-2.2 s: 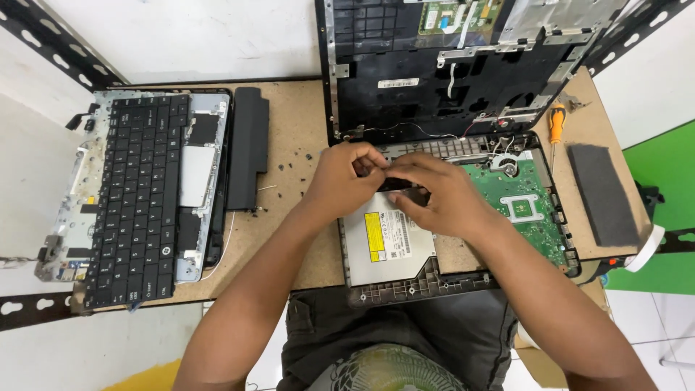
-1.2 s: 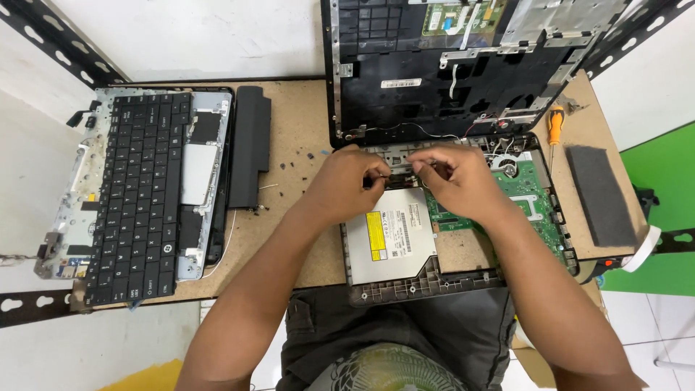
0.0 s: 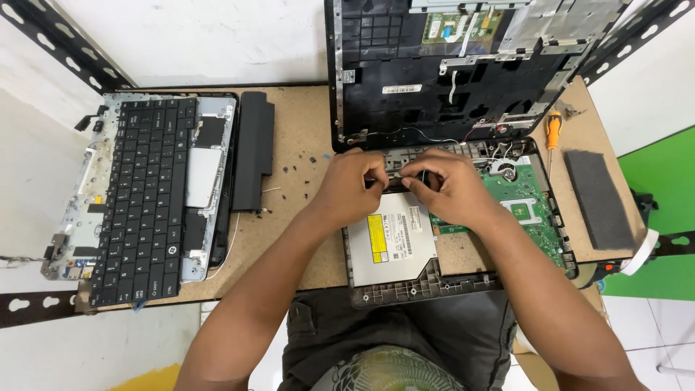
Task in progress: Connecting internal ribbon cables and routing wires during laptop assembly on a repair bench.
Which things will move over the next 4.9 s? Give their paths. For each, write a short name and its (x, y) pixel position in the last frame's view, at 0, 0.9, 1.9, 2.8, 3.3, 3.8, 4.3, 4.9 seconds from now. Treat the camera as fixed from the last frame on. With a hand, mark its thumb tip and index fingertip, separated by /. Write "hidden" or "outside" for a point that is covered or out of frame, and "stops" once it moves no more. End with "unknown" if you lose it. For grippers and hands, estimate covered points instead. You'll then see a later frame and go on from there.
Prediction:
small cable with gold connector: (393, 176) (393, 179) (383, 175) (374, 181) stops
thin metal tweezers: (424, 178) (420, 181) (415, 184) (413, 175) (412, 176) (414, 177) (408, 187) hidden
left hand: (379, 182)/(387, 187) (381, 176)/(388, 177) (369, 165)/(377, 158) (369, 189)/(375, 181) (369, 187)/(373, 183) (370, 181)/(369, 184) (370, 183)/(371, 181) (367, 182)/(373, 177)
right hand: (408, 176)/(398, 169) (406, 182)/(396, 177) (403, 183)/(395, 179) (407, 173)/(399, 169) (408, 175)/(398, 171) (407, 179)/(407, 175) (403, 190)/(403, 188) (403, 187)/(401, 184)

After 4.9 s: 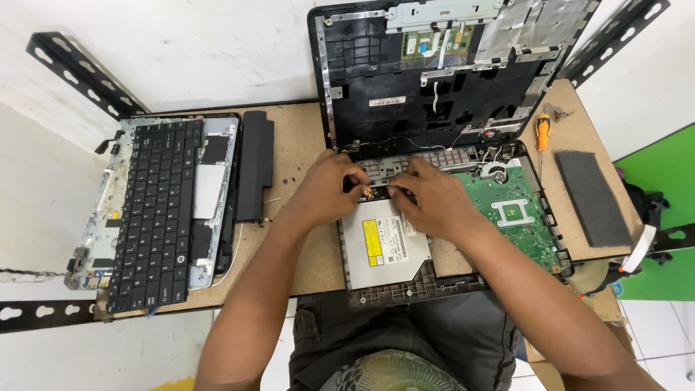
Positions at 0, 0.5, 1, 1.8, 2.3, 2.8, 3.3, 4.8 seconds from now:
small cable with gold connector: (368, 192) (375, 185) (382, 188) (381, 191) (368, 192) (370, 187) (377, 193) (368, 191)
left hand: (360, 188)/(367, 184) (374, 182)/(382, 172) (377, 193)/(392, 178) (374, 192)/(369, 200) (358, 190)/(364, 191) (358, 192)/(373, 184) (365, 194)/(371, 191) (362, 197)/(368, 197)

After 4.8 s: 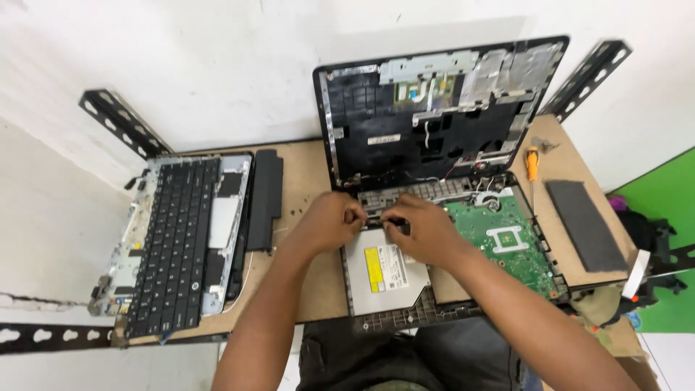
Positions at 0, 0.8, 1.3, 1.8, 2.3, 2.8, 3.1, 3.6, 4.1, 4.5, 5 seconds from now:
small cable with gold connector: (367, 219) (367, 214) (360, 203) (358, 203) (356, 204) (371, 218) (376, 217) stops
left hand: (361, 224)/(367, 225) (357, 207)/(361, 213) (351, 196)/(363, 196) (331, 181)/(340, 179) (349, 194)/(353, 191) (362, 216)/(366, 216) (368, 220)/(368, 223) (374, 223)/(365, 231) (371, 219)/(372, 226) (371, 219)/(372, 227) (372, 218)/(375, 221)
right hand: (388, 224)/(386, 220) (387, 221)/(385, 217) (385, 218)/(383, 216) (387, 217)/(380, 216) (382, 217)/(376, 216) (385, 214)/(375, 212) (387, 211)/(378, 208) (386, 221)/(377, 219) (391, 217)/(383, 220) stops

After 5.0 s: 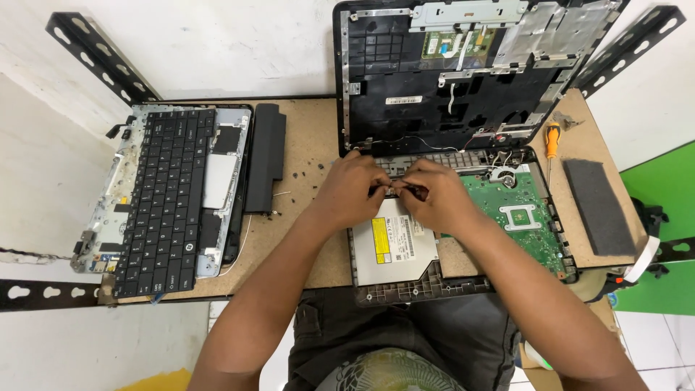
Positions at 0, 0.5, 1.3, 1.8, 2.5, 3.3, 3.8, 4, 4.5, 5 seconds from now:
thin metal tweezers: (410, 186) (410, 181) (411, 183) (410, 182) (412, 183) (417, 181) (524, 118) (486, 143) (482, 140) (479, 147)
left hand: (383, 188)/(385, 192) (386, 190)/(383, 193) (384, 189)/(388, 193) (386, 191)/(388, 197) (390, 189)/(392, 192) (409, 222)/(394, 201) (423, 235)/(395, 197) (419, 232)/(391, 198) (419, 232)/(392, 200) (416, 224)/(392, 199)
right hand: (404, 190)/(396, 191) (412, 185)/(399, 182) (411, 185)/(399, 184) (411, 186)/(402, 185) (405, 188)/(399, 187) (408, 180)/(403, 180) (504, 115)/(498, 124) (476, 154)/(473, 151) (453, 168)/(450, 160) (452, 175)/(446, 170)

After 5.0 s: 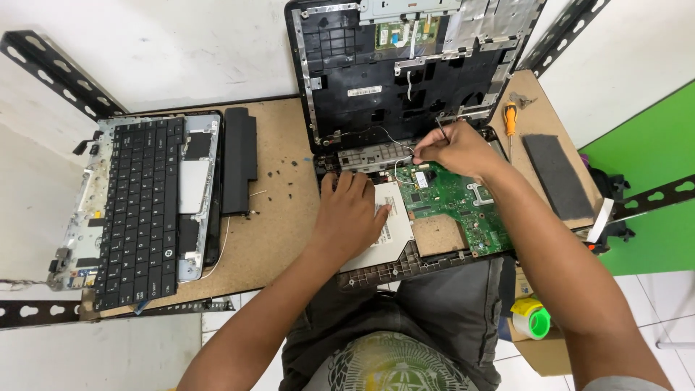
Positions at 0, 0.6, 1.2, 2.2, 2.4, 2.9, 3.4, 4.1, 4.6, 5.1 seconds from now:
left hand: (390, 208)/(367, 188) (388, 203)/(367, 187) (386, 201)/(366, 190) (353, 151)/(358, 143) (330, 84)/(268, 38) (305, 57)/(309, 63) (305, 57)/(317, 70) (305, 58)/(317, 71) (292, 59)/(303, 74) (313, 90)/(315, 107)

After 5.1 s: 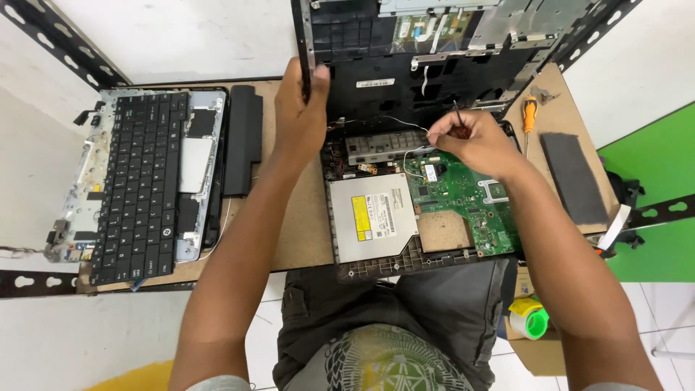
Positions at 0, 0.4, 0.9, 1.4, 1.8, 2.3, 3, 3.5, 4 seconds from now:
left hand: (323, 68)/(324, 87) (328, 126)/(307, 97) (338, 149)/(328, 130) (330, 155)/(324, 116) (324, 147)/(327, 131) (324, 151)/(328, 135) (332, 164)/(319, 133) (332, 169)/(305, 117) (379, 266)/(380, 229)

